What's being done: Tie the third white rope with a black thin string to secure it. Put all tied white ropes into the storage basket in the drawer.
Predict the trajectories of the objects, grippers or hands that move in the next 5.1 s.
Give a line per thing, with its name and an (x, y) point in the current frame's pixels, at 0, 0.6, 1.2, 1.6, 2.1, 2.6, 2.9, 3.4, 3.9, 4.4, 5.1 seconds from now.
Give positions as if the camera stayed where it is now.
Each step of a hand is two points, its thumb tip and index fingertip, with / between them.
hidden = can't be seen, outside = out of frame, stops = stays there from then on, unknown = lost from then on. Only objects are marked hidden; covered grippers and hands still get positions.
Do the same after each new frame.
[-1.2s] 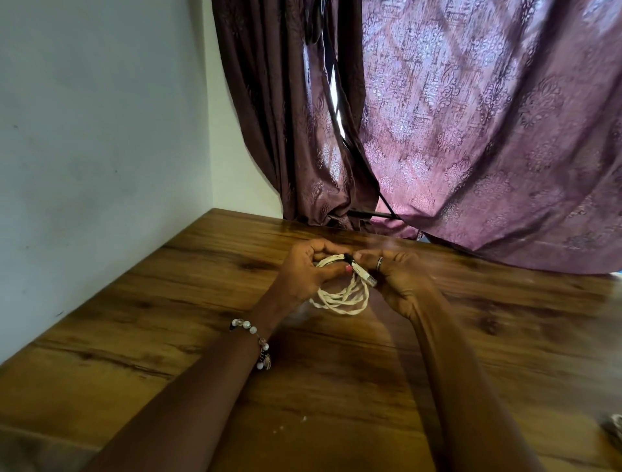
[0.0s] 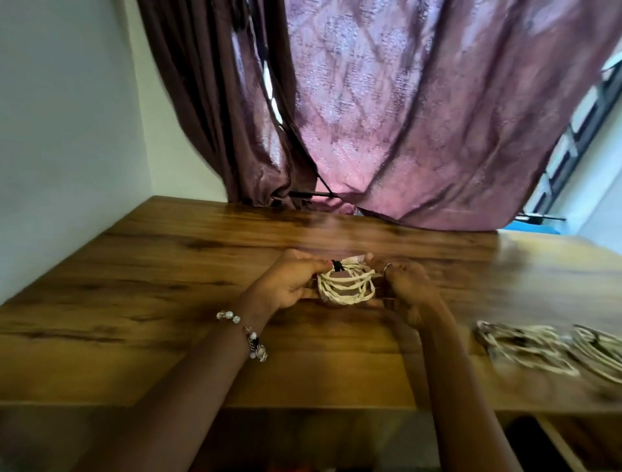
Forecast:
coiled white rope with black tie: (346, 282) (420, 330) (428, 341) (456, 346) outside outside outside outside stops
twisted white rope coil with black tie: (525, 346) (525, 346) (504, 335) (525, 351) outside outside outside outside stops
smooth white rope coil with black tie: (599, 352) (599, 352) (599, 352) (599, 352) (599, 352) (599, 352) (599, 352) (599, 352) (609, 354) outside outside
left hand: (333, 268)/(333, 268) (405, 290)/(385, 297) (424, 321)/(399, 303) (448, 322)/(431, 317) outside outside outside outside (590, 302)/(568, 320) outside outside
right hand: (364, 258)/(359, 272) (478, 309)/(476, 332) (518, 327)/(549, 359) (543, 369)/(559, 374) outside outside outside outside outside outside outside

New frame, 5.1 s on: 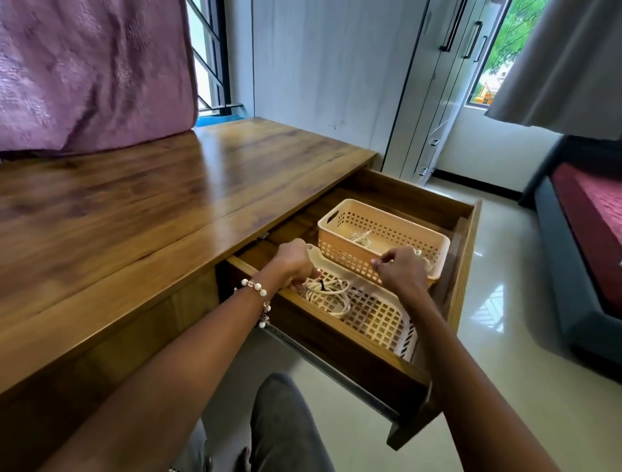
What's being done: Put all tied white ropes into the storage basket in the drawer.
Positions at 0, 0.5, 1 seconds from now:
wooden drawer: (358, 282) (355, 277) (332, 263)
left hand: (318, 274)/(313, 265) (338, 253)/(337, 248) (309, 229)/(307, 226)
right hand: (370, 261)/(376, 263) (426, 269)/(442, 272) (382, 238)/(385, 242)

